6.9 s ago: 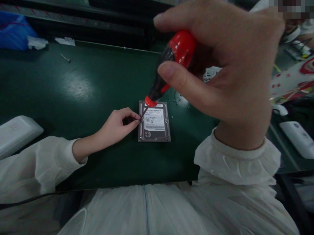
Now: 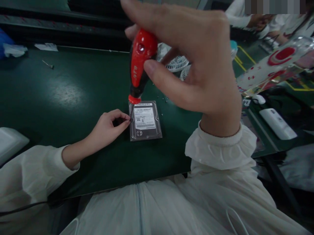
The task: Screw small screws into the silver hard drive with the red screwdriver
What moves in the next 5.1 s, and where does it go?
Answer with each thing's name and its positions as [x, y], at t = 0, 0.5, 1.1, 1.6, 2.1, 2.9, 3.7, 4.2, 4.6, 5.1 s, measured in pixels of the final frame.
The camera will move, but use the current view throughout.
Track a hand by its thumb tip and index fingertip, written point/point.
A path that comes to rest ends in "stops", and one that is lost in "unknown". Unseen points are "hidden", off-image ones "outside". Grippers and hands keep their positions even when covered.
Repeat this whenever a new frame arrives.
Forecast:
red and black screwdriver: [139, 69] [141, 67] [147, 71] [147, 74] [147, 73] [149, 71] [152, 76] [151, 76] [151, 76] [149, 73]
right hand: [154, 55]/[124, 6] [141, 68]/[131, 26] [150, 52]/[135, 47] [141, 55]/[138, 48] [146, 52]/[130, 36] [152, 67]/[134, 39] [151, 69]/[139, 48] [148, 55]/[140, 48] [142, 61]/[141, 51] [152, 67]/[135, 50]

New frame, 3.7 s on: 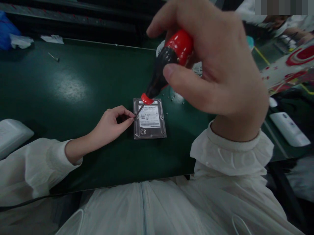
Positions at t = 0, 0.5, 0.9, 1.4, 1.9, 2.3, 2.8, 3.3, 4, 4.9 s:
right hand: [164, 62]/[150, 39] [164, 44]/[152, 39] [156, 51]/[152, 43] [167, 59]/[145, 41] [159, 59]/[144, 37] [154, 62]/[144, 36] [156, 61]/[145, 42] [144, 65]/[147, 48] [160, 65]/[147, 51] [159, 65]/[144, 44]

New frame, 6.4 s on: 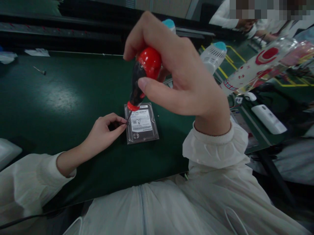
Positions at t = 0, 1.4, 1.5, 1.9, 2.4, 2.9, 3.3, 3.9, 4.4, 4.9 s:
red and black screwdriver: [140, 81] [144, 79] [144, 79] [143, 80] [144, 80] [144, 80] [144, 77] [144, 79] [144, 81] [147, 83]
right hand: [125, 67]/[120, 67] [145, 83]/[128, 59] [142, 81]/[128, 61] [137, 81]/[130, 59] [144, 86]/[132, 59] [147, 85]/[132, 59] [141, 75]/[134, 58] [148, 83]/[132, 59] [131, 84]/[130, 57] [132, 72]/[134, 66]

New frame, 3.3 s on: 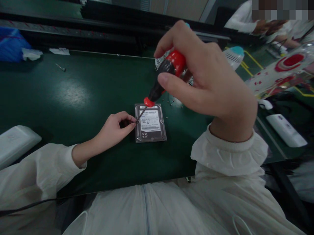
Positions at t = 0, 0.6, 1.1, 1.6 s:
right hand: [161, 77]/[154, 60] [167, 85]/[152, 61] [151, 85]/[150, 59] [155, 74]/[153, 68]

